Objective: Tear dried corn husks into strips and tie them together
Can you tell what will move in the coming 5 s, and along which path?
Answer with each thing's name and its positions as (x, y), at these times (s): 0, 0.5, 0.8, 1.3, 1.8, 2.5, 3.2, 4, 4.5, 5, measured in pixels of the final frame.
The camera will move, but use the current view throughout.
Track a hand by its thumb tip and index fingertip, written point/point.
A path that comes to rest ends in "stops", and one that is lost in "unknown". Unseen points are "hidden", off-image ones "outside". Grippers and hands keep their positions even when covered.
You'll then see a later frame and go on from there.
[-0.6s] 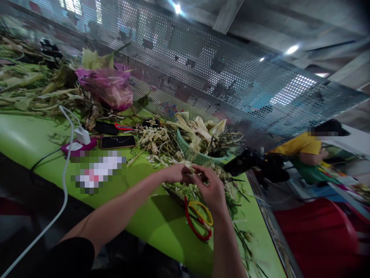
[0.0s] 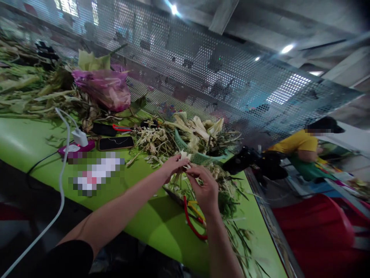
small bundle of pale corn husk strips: (184, 161) (184, 160) (183, 159) (187, 162) (190, 165) (198, 172) (170, 185) (176, 197) (182, 209) (186, 207)
left hand: (193, 161)/(190, 162) (191, 160)/(190, 160) (191, 160)/(188, 159) (192, 159)/(186, 160) (195, 161)/(189, 164) (200, 177)/(197, 178) (173, 171)/(172, 178) (180, 195)/(177, 196) (185, 216)/(185, 216) (188, 202)/(187, 203)
right hand: (190, 174)/(188, 172) (185, 172)/(186, 170) (185, 174)/(184, 173) (191, 173)/(192, 172) (196, 171)/(195, 172) (206, 169)/(204, 173) (198, 200)/(195, 196) (194, 205)/(192, 199) (187, 206)/(186, 205) (204, 207)/(202, 198)

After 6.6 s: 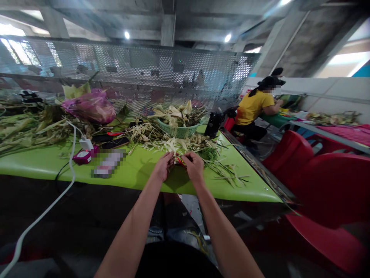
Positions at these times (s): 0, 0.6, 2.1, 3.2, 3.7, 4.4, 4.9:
small bundle of pale corn husk strips: (174, 155) (174, 154) (176, 155) (173, 160) (173, 160) (178, 162) (179, 163)
right hand: (183, 156)/(183, 159) (176, 160)/(178, 159) (178, 159)/(178, 159) (181, 157)/(181, 157) (183, 155)/(183, 156) (185, 154)/(186, 157) (189, 152)/(193, 149)

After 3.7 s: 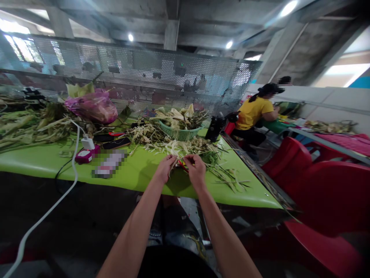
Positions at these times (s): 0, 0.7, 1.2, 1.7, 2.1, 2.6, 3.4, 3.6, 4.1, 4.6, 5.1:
left hand: (178, 156)/(177, 158) (184, 161)/(184, 162) (185, 162)/(185, 163) (188, 168)/(188, 166) (181, 160)/(182, 158) (182, 161)/(181, 155) (181, 161)/(181, 156) (182, 161)/(182, 157) (182, 161)/(180, 159) (177, 157)/(174, 155) (175, 156)/(172, 155)
right hand: (185, 158)/(185, 159) (187, 157)/(188, 160) (191, 155)/(195, 152) (184, 159)/(184, 160) (189, 155)/(188, 151) (182, 159)/(183, 160) (183, 160)/(182, 161) (184, 159)/(184, 161) (184, 159)/(187, 157) (189, 157)/(191, 156) (178, 162)/(180, 164)

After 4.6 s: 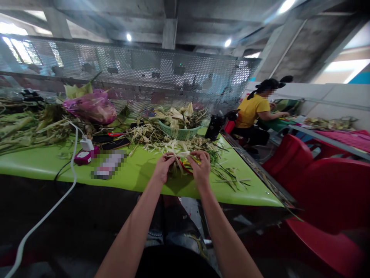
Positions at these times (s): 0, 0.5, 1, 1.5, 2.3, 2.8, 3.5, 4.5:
left hand: (177, 156)/(173, 155) (174, 156)/(172, 155) (180, 158)/(180, 159) (179, 158)/(177, 158) (181, 162)/(179, 158) (177, 157)/(177, 156) (179, 160)/(181, 156) (183, 160)/(183, 158)
right hand: (189, 156)/(191, 155) (178, 161)/(180, 164) (185, 157)/(184, 156) (186, 157)/(185, 160) (180, 161)/(179, 155) (182, 161)/(182, 161) (186, 158)/(186, 158) (184, 160)/(184, 162)

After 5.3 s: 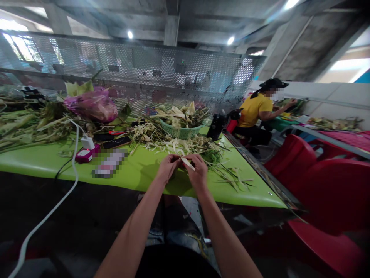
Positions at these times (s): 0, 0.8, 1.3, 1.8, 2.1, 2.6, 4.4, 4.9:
right hand: (185, 160)/(183, 160) (183, 161)/(183, 159) (188, 156)/(187, 158) (189, 157)/(192, 159) (185, 158)/(186, 160) (188, 157)/(188, 157) (180, 163)/(181, 162) (185, 161)/(184, 159)

